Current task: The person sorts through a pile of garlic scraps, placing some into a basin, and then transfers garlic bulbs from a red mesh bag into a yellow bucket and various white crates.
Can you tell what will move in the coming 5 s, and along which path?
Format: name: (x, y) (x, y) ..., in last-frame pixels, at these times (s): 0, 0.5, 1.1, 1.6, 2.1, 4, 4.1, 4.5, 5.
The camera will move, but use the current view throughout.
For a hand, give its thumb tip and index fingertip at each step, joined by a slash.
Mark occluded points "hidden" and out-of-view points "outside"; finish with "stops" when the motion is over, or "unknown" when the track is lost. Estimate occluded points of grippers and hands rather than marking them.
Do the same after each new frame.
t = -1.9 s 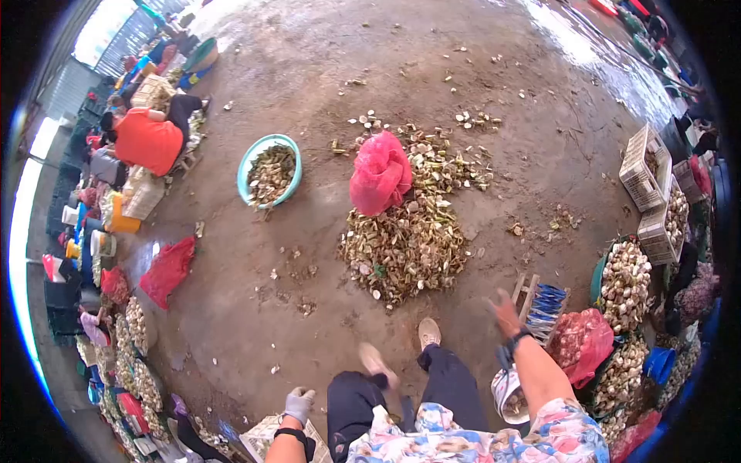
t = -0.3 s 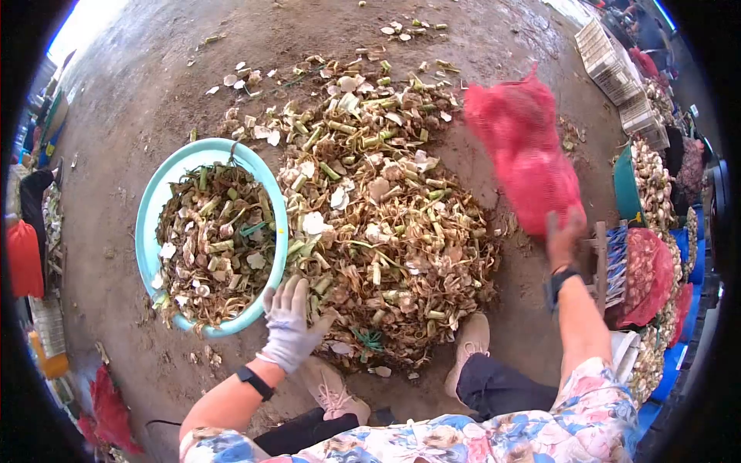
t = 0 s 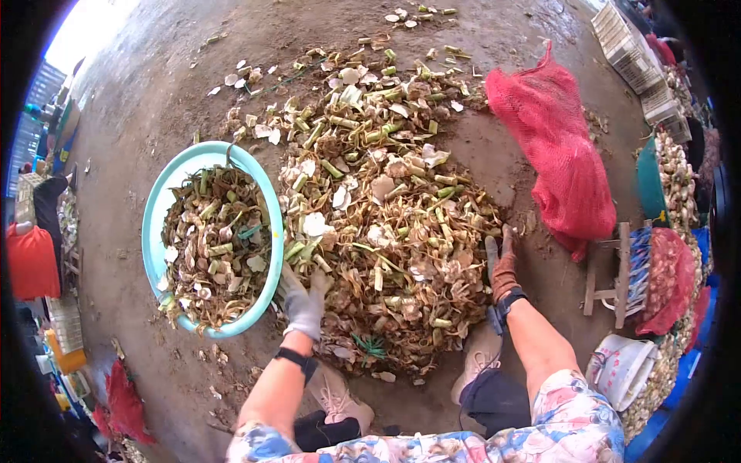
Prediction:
pile of garlic scraps: (394, 255) (385, 236) (334, 229) (368, 209) (362, 197) (346, 185) (342, 185) (298, 200) (319, 138)
left hand: (323, 273)/(280, 261) (361, 240)/(348, 229) (287, 332)/(279, 305) (379, 291)/(366, 283) (359, 237)/(355, 233) (318, 199)/(329, 226) (325, 192)/(337, 220) (277, 231)/(276, 225) (142, 232)/(156, 227)
right hand: (486, 238)/(505, 224) (415, 227)/(397, 219) (365, 335)/(342, 303) (393, 280)/(392, 269) (398, 216)/(388, 212) (382, 151)/(391, 130) (370, 157)/(379, 138) (295, 194)/(294, 178) (162, 184)/(173, 158)

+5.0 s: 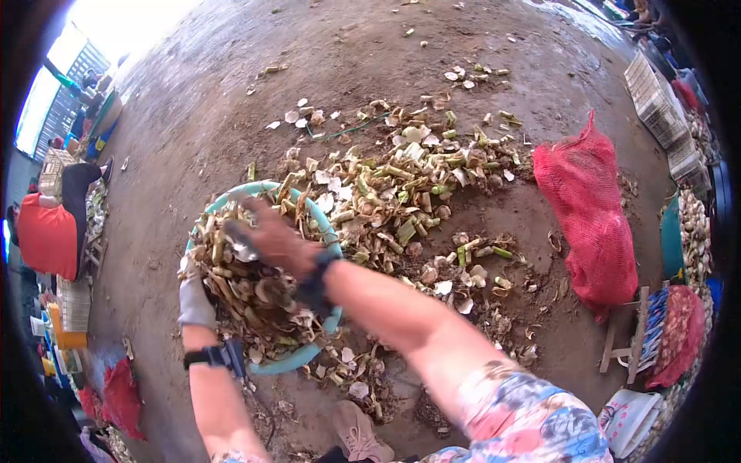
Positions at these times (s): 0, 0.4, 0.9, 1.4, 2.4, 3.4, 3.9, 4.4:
pile of garlic scraps: (388, 203) (388, 203) (366, 205) (339, 251) (371, 218) stops
left hand: (194, 261)/(207, 257) (270, 298)/(253, 283) (353, 201)/(333, 205) (344, 274)/(298, 252) (241, 250)/(215, 228) (232, 278)/(222, 244) (220, 240)/(214, 224) (369, 416)/(366, 401)
right hand: (232, 225)/(241, 198) (489, 156)/(501, 153) (382, 193)/(386, 179) (349, 261)/(341, 244) (320, 290)/(318, 261) (246, 275)/(238, 238) (223, 217)/(229, 196) (454, 381)/(450, 372)

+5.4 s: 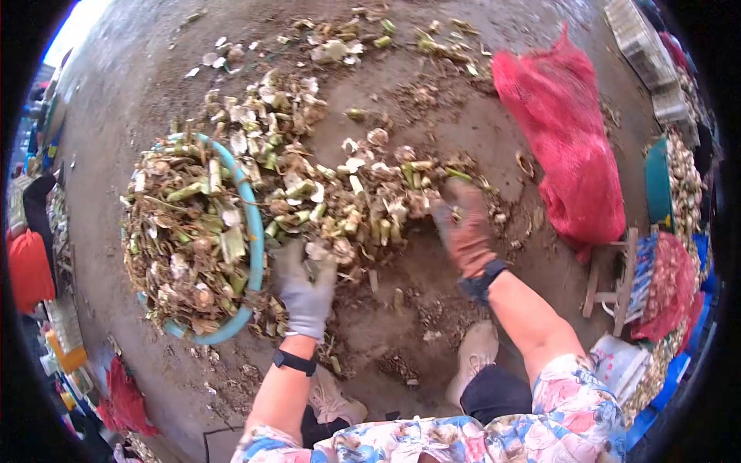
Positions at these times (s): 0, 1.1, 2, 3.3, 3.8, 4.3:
red mesh bag: (567, 145) (567, 128) (431, 154) (422, 246) (449, 343) (325, 201)
light blue plastic basin: (195, 238) (195, 238) (195, 238) (195, 238) (195, 238) (171, 225)
pile of garlic scraps: (347, 203) (292, 155) stops
left hand: (336, 263)/(312, 240) (239, 259)/(185, 220) (392, 218)/(375, 208) (406, 257)/(402, 231) (286, 303)/(292, 292) (183, 281)/(207, 267)
right hand: (427, 204)/(438, 184) (582, 182)/(606, 174) (463, 211)/(489, 161) (450, 292)/(436, 264) (471, 354)/(456, 341) (343, 210)/(330, 187)

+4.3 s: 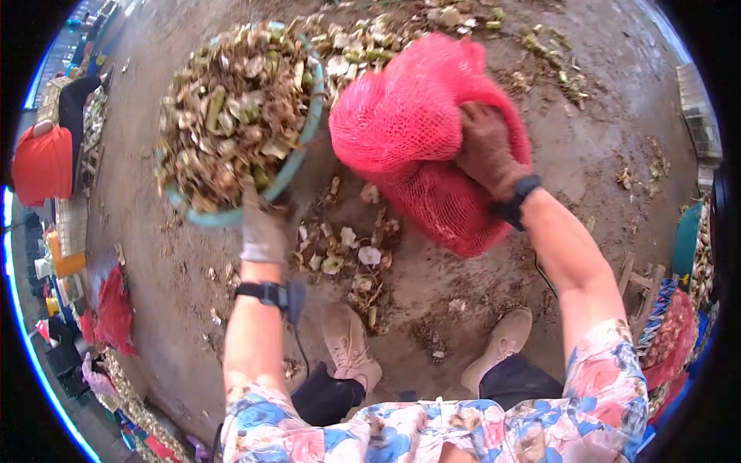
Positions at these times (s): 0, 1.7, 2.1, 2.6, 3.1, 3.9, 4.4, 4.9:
red mesh bag: (428, 139) (304, 235) (391, 349) (519, 188) (566, 315) (610, 208) (508, 106) (482, 147)
light blue plastic basin: (241, 125) (224, 107) (224, 107) (224, 107) (224, 107) (224, 107) (219, 100) (189, 87)
left hand: (245, 180)/(274, 174) (295, 249)/(294, 238) (371, 387)/(380, 373) (491, 165)/(502, 164) (531, 336)/(538, 304) (499, 136)/(489, 68) (283, 118)/(294, 83) (228, 80)/(238, 56)
right hand: (452, 149)/(449, 122) (302, 235)/(305, 218) (419, 366)/(407, 354) (517, 178)/(515, 155) (551, 315)/(555, 303) (628, 215)/(629, 212) (514, 99)/(512, 91) (461, 141)/(469, 122)

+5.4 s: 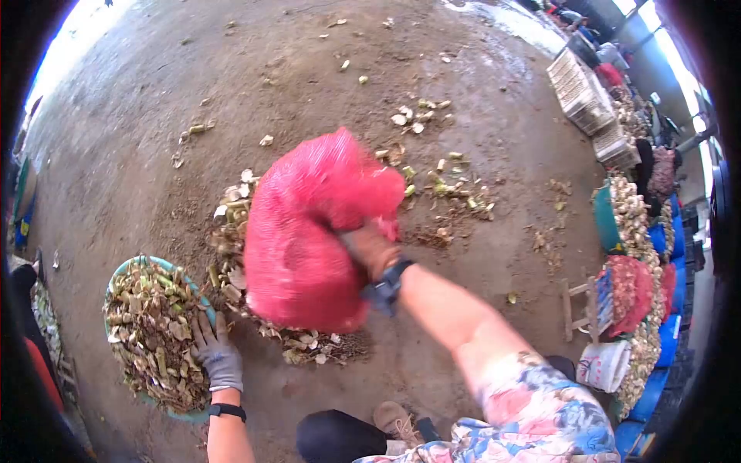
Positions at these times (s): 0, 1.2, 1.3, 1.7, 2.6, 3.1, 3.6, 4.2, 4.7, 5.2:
red mesh bag: (315, 229) (351, 115) (383, 101) (372, 104) (230, 126) (224, 236) (300, 177) (164, 262) (125, 274) (247, 238)
pile of garlic scraps: (249, 284) (249, 284) (249, 284) (249, 284) (249, 284) (249, 284) (313, 279) (199, 318) (270, 357) (270, 357)
left hand: (223, 342)/(217, 315) (233, 347)/(215, 322) (236, 355)/(213, 327) (238, 351)/(218, 322) (241, 328)/(216, 310) (239, 326)/(216, 312) (281, 283)/(259, 303) (173, 344)/(170, 328) (140, 338)/(123, 348) (225, 313)/(232, 281)
right hand: (334, 227)/(332, 205) (367, 139)/(362, 129) (421, 99)/(417, 90) (359, 115)/(359, 104) (229, 141)/(223, 129) (251, 268)/(240, 268) (319, 213)/(312, 204) (174, 296)/(163, 290) (117, 306)/(111, 302) (291, 232)/(271, 231)

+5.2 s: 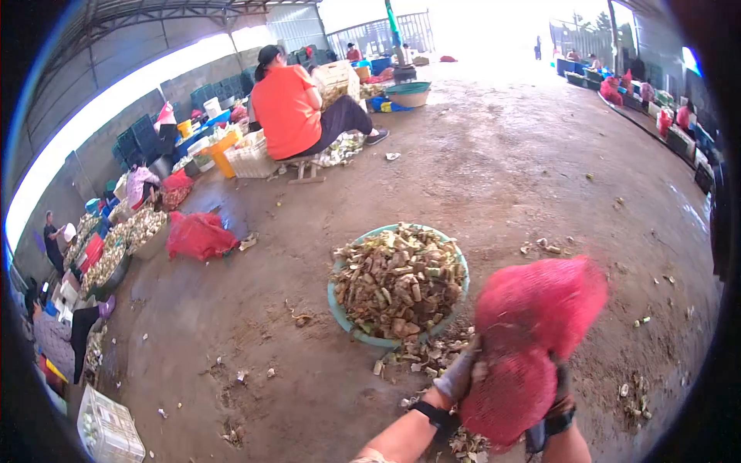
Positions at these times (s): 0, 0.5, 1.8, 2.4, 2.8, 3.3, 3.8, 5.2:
red mesh bag: (530, 336) (553, 360) (457, 251) (539, 281) (482, 347) (509, 361) (470, 248) (524, 412)
pile of garlic scraps: (440, 370) (440, 370) (440, 370) (440, 370) (440, 370) (473, 401) (438, 385) (454, 451)
left hand: (481, 338)/(495, 336) (516, 375)/(528, 370) (434, 267)/(418, 247) (403, 252)/(387, 240) (436, 383)/(432, 368) (481, 379)/(475, 365) (442, 279)/(433, 259) (480, 424)/(476, 410)
right hand: (540, 363)/(534, 350) (545, 386)/(541, 369) (448, 275)/(452, 265) (535, 301)/(545, 292) (498, 367)/(495, 360) (497, 388)/(499, 375) (455, 297)/(459, 283) (503, 435)/(507, 423)

